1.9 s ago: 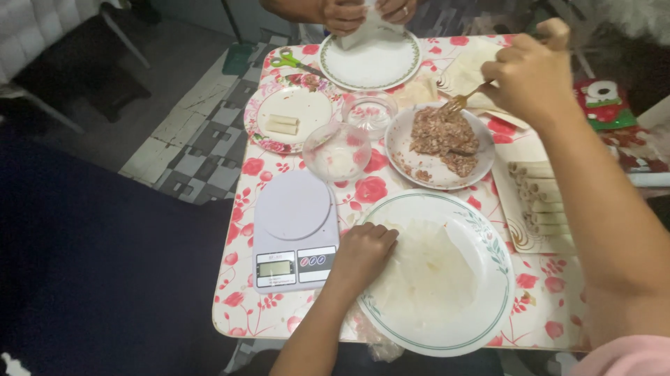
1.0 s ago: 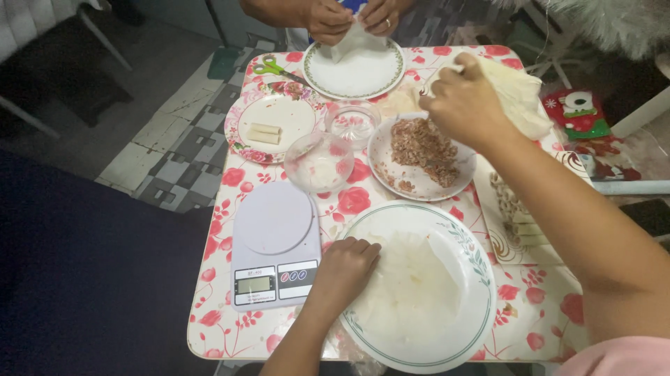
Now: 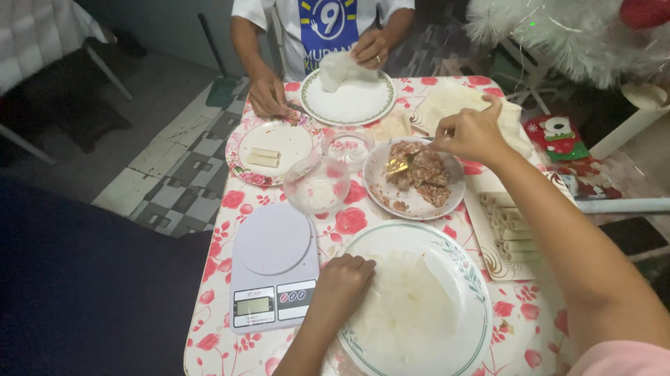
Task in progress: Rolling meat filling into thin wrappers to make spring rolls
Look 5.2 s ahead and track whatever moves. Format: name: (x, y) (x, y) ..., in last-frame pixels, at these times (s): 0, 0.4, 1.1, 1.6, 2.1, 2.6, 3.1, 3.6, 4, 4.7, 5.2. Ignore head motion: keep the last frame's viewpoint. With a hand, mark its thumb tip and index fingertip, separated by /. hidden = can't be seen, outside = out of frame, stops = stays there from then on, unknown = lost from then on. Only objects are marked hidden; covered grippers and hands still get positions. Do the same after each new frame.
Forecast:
gold fork: (422, 149) (426, 127) (428, 144) (429, 155) (440, 156) (422, 178) (435, 196) (458, 190) (455, 268) (477, 330) (486, 335)
portion of meat filling: hidden hidden hidden hidden hidden hidden (399, 200) (417, 189) (410, 269) (419, 312) hidden
left hand: (368, 272)/(364, 275) (367, 273)/(363, 276) (366, 273)/(362, 279) (368, 272)/(371, 268) (367, 273)/(369, 267) (366, 275)/(368, 269) (366, 274)/(368, 268) (361, 275)/(365, 269) (376, 275)/(379, 265) (425, 324)/(422, 318) (426, 319)/(424, 318)
right hand: (431, 143)/(444, 143) (437, 101)/(441, 108) (401, 130)/(403, 139) (424, 146)/(438, 151) (424, 151)/(428, 158) (425, 167)/(434, 174) (436, 194)/(446, 194) (464, 193)/(470, 193) (471, 269)/(471, 269) (491, 331)/(486, 333) (497, 340)/(490, 337)

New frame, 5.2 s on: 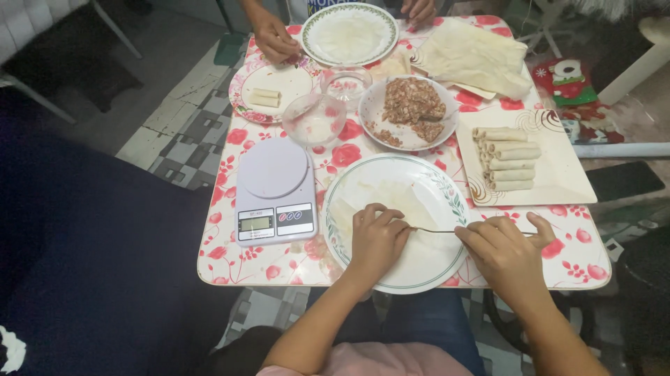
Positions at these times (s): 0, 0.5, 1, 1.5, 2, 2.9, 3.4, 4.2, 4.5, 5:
gold fork: (455, 232) (454, 224) (455, 220) (464, 137) (454, 125) (452, 192) (468, 219) (561, 188) (566, 200) (566, 200)
portion of meat filling: hidden hidden hidden hidden (390, 228) (390, 228) (393, 225) (394, 226) (392, 228) (396, 247)
left hand: (408, 229)/(406, 229) (412, 224)/(407, 214) (400, 219)/(399, 224) (393, 223)/(392, 225) (378, 135)/(375, 131) (400, 184)/(393, 179) (388, 231)/(385, 222) (377, 230)/(375, 218) (387, 238)/(387, 220) (389, 256)/(392, 241)
right hand: (465, 236)/(458, 232) (469, 219)/(459, 225) (468, 213)/(462, 221) (483, 136)/(469, 129) (465, 125)/(462, 127) (479, 199)/(473, 193) (494, 235)/(489, 230) (549, 209)/(546, 190) (398, 238)/(391, 216) (405, 251)/(399, 241)

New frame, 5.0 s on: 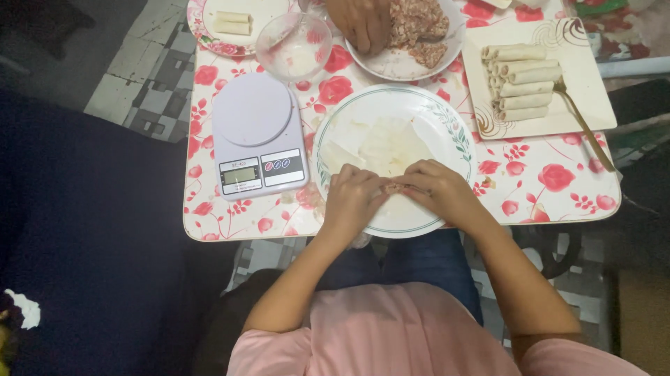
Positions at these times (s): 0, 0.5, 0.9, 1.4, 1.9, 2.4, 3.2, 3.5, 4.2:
right hand: (402, 192)/(395, 181) (401, 193)/(394, 178) (397, 194)/(391, 185) (395, 194)/(389, 182) (400, 197)/(391, 167) (409, 199)/(402, 180) (402, 192)/(395, 184) (396, 200)/(386, 173) (404, 195)/(399, 186)

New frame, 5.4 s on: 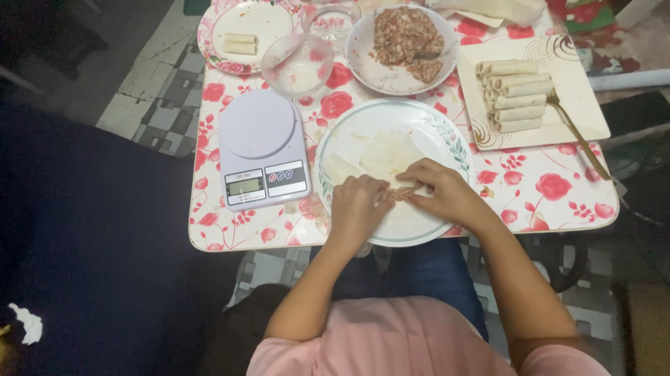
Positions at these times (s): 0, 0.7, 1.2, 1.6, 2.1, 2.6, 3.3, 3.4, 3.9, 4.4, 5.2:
thin spring roll wrapper: (387, 178) (387, 178) (387, 178) (388, 174) (386, 173) (378, 179) (374, 183) (373, 184) (372, 184) (369, 181) (379, 175)
left hand: (390, 199)/(387, 187) (386, 198)/(385, 193) (394, 199)/(393, 187) (375, 199)/(372, 182) (350, 187)/(347, 179) (336, 165)/(332, 156) (320, 181)/(324, 171) (319, 184)/(323, 173) (325, 181)/(323, 176) (322, 187)/(317, 185) (365, 195)/(368, 185)
right hand: (406, 197)/(400, 185) (404, 196)/(395, 184) (407, 194)/(400, 178) (415, 173)/(414, 152) (416, 166)/(409, 144) (370, 167)/(362, 156) (350, 178)/(337, 171) (349, 180)/(342, 173) (352, 163)/(342, 140) (358, 191)/(357, 184) (390, 195)/(387, 175)

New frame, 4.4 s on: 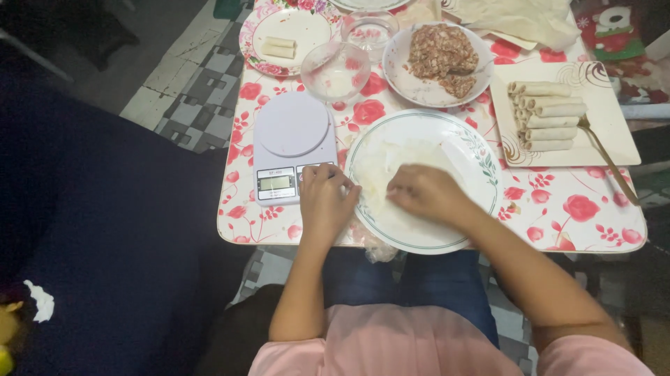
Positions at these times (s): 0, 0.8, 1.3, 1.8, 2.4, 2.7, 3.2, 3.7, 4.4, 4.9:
thin spring roll wrapper: (399, 188) (408, 183) (414, 179) (410, 179) (414, 180) (418, 181) (403, 179) (400, 180) (405, 185) (407, 196)
left hand: (354, 190)/(349, 188) (395, 201)/(399, 191) (402, 202)/(403, 188) (386, 185)/(389, 176) (393, 186)/(394, 173) (405, 189)/(394, 171) (397, 169)/(388, 153) (385, 165)/(392, 146) (400, 174)/(410, 167) (406, 180)/(411, 170)
right hand: (390, 196)/(388, 189) (418, 203)/(416, 183) (416, 202)/(409, 193) (413, 206)/(406, 192) (421, 207)/(414, 184) (452, 182)/(456, 174) (418, 204)/(410, 169) (428, 199)/(411, 194) (422, 205)/(406, 199) (425, 208)/(412, 201)

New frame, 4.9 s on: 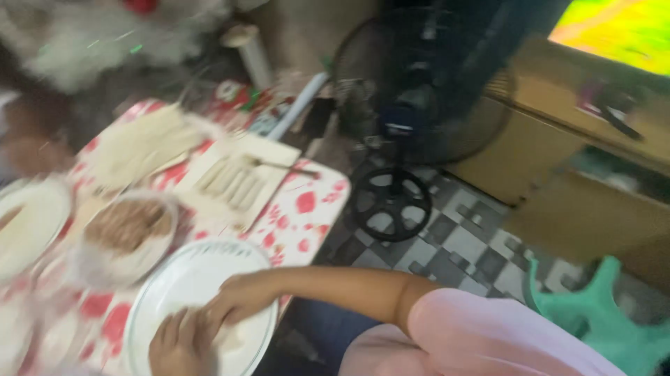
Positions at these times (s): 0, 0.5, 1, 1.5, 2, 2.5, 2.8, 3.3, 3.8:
thin spring roll wrapper: (209, 332) (203, 308) (203, 307) (193, 310) (181, 324) (174, 331) (172, 330) (181, 326) (177, 329)
left hand: (198, 320)/(193, 311) (207, 293)/(199, 307) (188, 300)/(175, 284) (174, 318)/(173, 311) (175, 347)/(178, 340) (149, 343)/(153, 330) (146, 340)/(149, 332) (181, 349)/(182, 338) (182, 352)/(180, 339)
right hand: (227, 328)/(210, 336) (226, 310)/(211, 318) (202, 295)/(178, 284) (200, 298)/(178, 293) (188, 318)/(162, 304) (174, 323)/(151, 310) (181, 330)/(167, 319) (168, 320)/(147, 311) (191, 314)/(176, 320)

